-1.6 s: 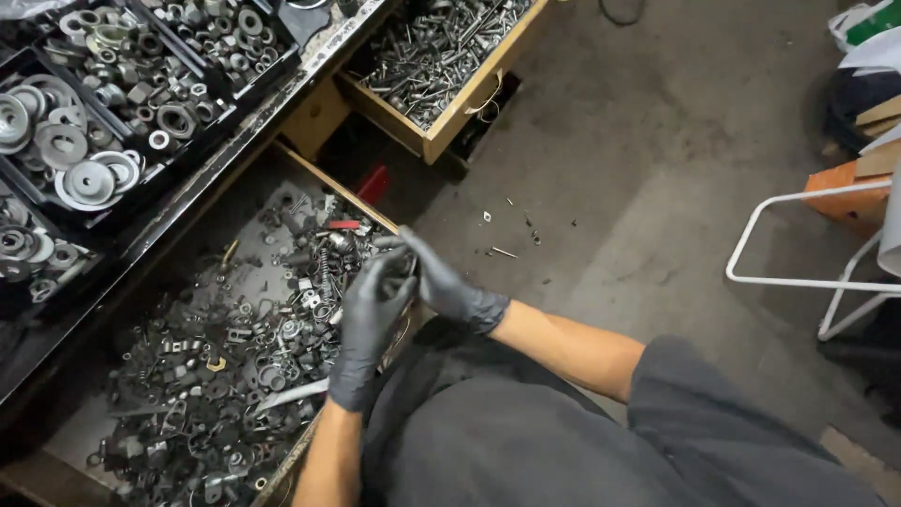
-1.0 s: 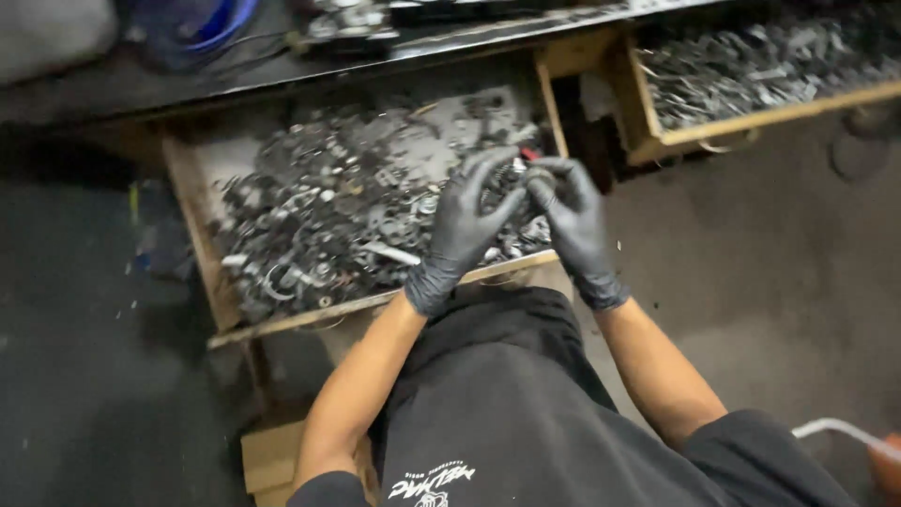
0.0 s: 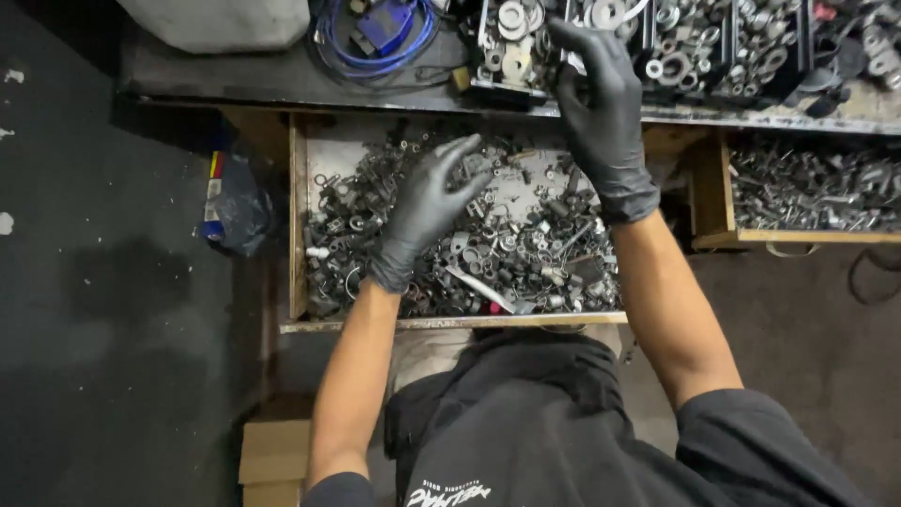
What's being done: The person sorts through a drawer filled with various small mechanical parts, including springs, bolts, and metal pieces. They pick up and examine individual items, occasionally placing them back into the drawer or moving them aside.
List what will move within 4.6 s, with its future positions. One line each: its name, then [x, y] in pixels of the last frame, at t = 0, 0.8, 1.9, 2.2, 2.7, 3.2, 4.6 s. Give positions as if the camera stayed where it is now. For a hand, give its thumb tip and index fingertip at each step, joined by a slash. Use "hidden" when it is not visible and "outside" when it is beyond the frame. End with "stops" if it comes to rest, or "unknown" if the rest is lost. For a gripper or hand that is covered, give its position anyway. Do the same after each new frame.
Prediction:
flat silver metal lever: [480, 287] [487, 247] [439, 235] stops
shiny silver nut: hidden hidden [555, 216] [598, 223] [602, 226] hidden hidden
left hand: [487, 175]/[476, 138] [500, 229]/[497, 216] [501, 240]/[503, 236] [486, 244]/[499, 252] [505, 203]/[497, 206] [566, 193]/[556, 210] [579, 200]/[594, 141]
right hand: [577, 70]/[556, 18] [564, 208]/[558, 189] [553, 226]/[548, 207] [606, 194]/[591, 209] [582, 223]/[577, 202] [575, 228]/[576, 217] [699, 35]/[695, 22]

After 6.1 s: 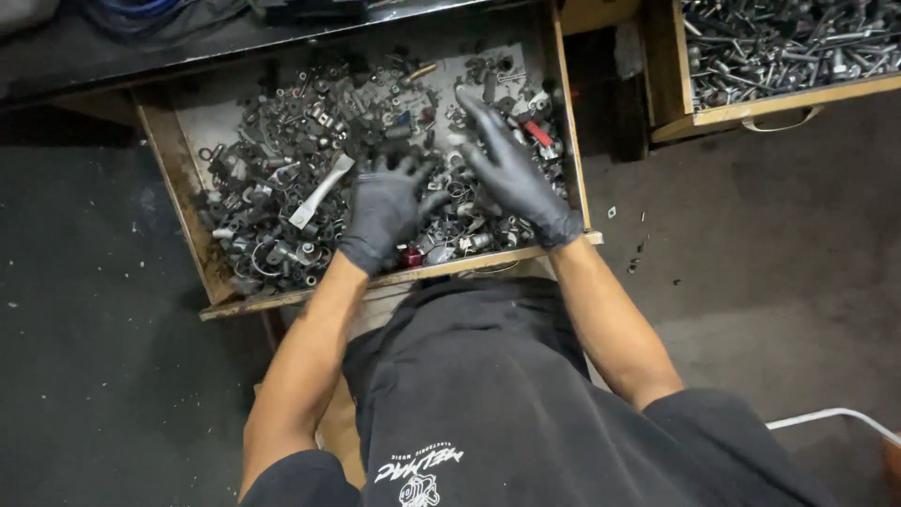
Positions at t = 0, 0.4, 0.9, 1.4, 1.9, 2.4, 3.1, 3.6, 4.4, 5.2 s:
dark ring washer: hidden hidden hidden hidden [418, 138] [444, 142] hidden hidden hidden hidden
bright silver washer: hidden hidden hidden hidden hidden [489, 147] [517, 144] [514, 144] hidden hidden
left hand: [447, 194]/[433, 164] [403, 176]/[387, 141] [436, 185]/[432, 180] [435, 150]/[437, 151] [428, 147]/[420, 139] [443, 137]/[435, 131] [461, 156]/[462, 154] [458, 167]/[453, 161] [448, 137]/[451, 137] [432, 181]/[434, 184]
right hand: [468, 145]/[464, 94] [498, 139]/[475, 110] [479, 161]/[473, 150] [476, 149]/[475, 153] [472, 170]/[485, 154] [489, 139]/[496, 124] [548, 105]/[530, 124] [540, 125]/[526, 138] [486, 139]/[503, 133] [532, 92]/[500, 109]

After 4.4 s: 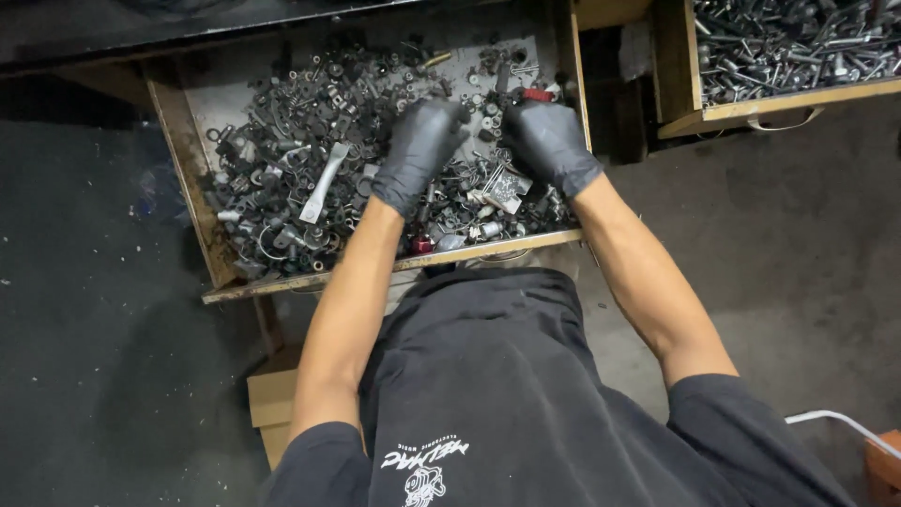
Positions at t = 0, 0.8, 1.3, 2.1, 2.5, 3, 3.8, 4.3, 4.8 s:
large gray washer: hidden hidden hidden hidden [447, 149] [449, 136] [510, 129] [519, 147] [500, 156]
left hand: [466, 128]/[469, 127] [448, 171]/[450, 175] [362, 135]/[361, 156] [442, 182]/[443, 168] [450, 165]/[447, 143] [451, 140]/[455, 116] [506, 130]/[528, 90] [425, 157]/[445, 162] [494, 129]/[489, 122]
right hand: [501, 133]/[517, 128] [555, 84]/[522, 100] [489, 61]/[501, 27] [464, 153]/[458, 144] [458, 156]/[458, 139] [484, 133]/[485, 130] [499, 116]/[507, 87] [528, 101]/[506, 90] [519, 91]/[473, 106]

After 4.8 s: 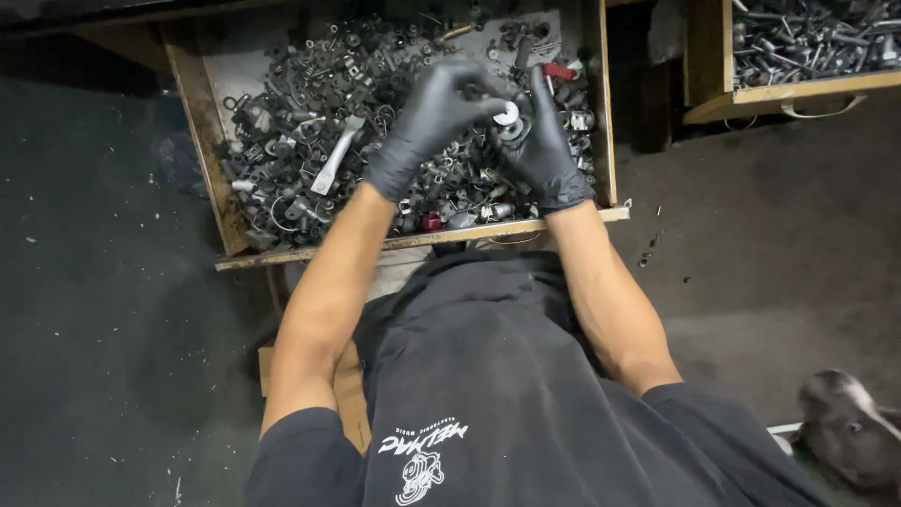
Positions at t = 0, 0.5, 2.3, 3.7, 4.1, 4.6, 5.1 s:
large gray washer: [514, 134] [581, 119] hidden hidden hidden hidden hidden
bright silver washer: [505, 113] [594, 103] hidden hidden hidden hidden hidden
left hand: [509, 104]/[504, 96] [476, 139]/[486, 146] [395, 83]/[393, 67] [416, 161]/[406, 132] [407, 177]/[400, 157] [407, 166]/[400, 152] [405, 122]/[404, 102]
right hand: [537, 64]/[489, 80] [614, 62]/[594, 83] unknown

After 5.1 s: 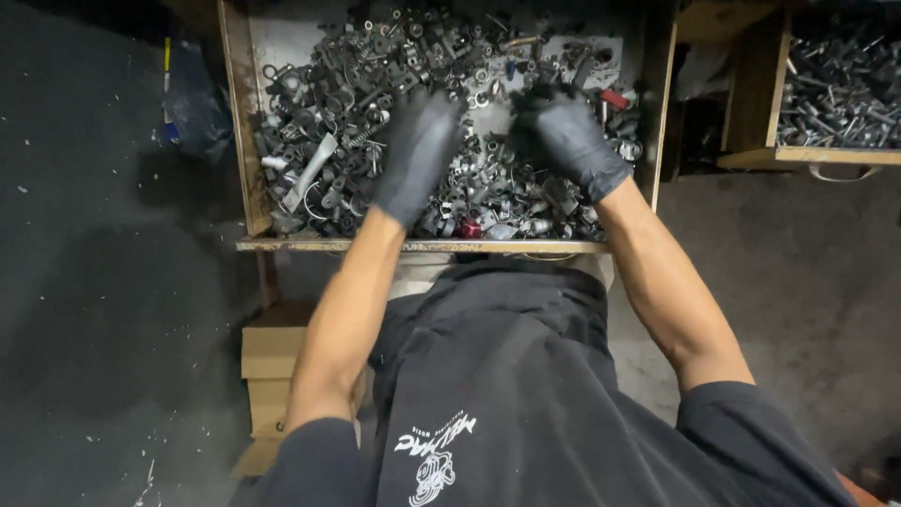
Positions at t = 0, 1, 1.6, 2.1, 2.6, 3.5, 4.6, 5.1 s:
left hand: [455, 124]/[457, 103] [457, 81]/[462, 73] [503, 84]/[500, 76] [504, 94]/[507, 81] [482, 88]/[491, 75] [438, 106]/[459, 114] [463, 124]/[485, 123] [517, 139]/[509, 134]
right hand: [524, 131]/[524, 129] [514, 127]/[513, 107] [528, 86]/[502, 83] [506, 103]/[515, 102] [545, 70]/[530, 89] [501, 127]/[501, 136] [534, 105]/[533, 95] [518, 118]/[518, 126]

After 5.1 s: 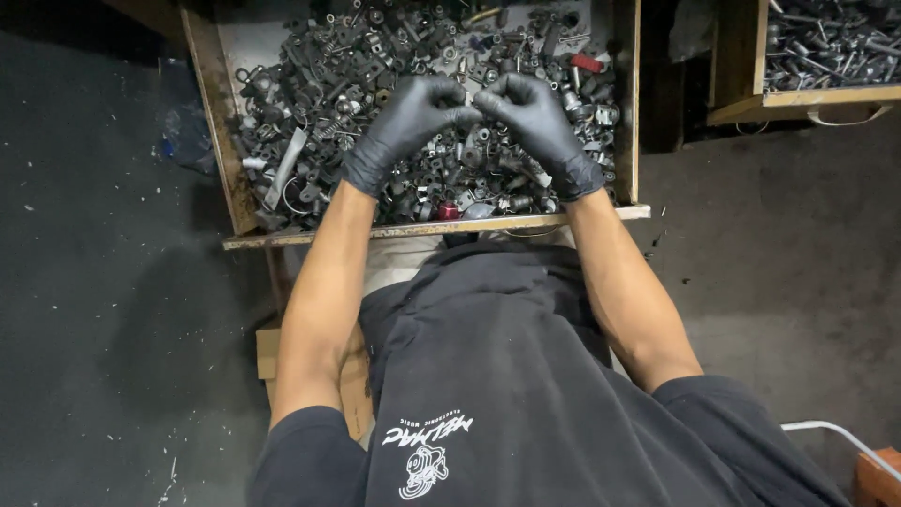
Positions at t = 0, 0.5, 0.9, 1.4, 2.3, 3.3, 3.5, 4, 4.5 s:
small metal clip plate: [469, 99] [468, 104] [473, 110] [464, 106] [478, 119] [508, 133] [509, 131] [499, 130] [500, 133]
left hand: [481, 117]/[474, 112] [478, 122]/[470, 94] [486, 132]/[464, 101] [476, 125]/[452, 101] [471, 122]/[458, 116] [511, 168]/[500, 125] [514, 166]/[504, 120] [505, 144]/[503, 111] [499, 140]/[500, 125]
right hand: [477, 94]/[481, 103] [479, 108]/[479, 109] [481, 109]/[488, 117] [472, 113]/[475, 127] [483, 124]/[491, 142] [522, 150]/[504, 139] [520, 149]/[502, 136] [510, 136]/[501, 125] [512, 137]/[513, 130]

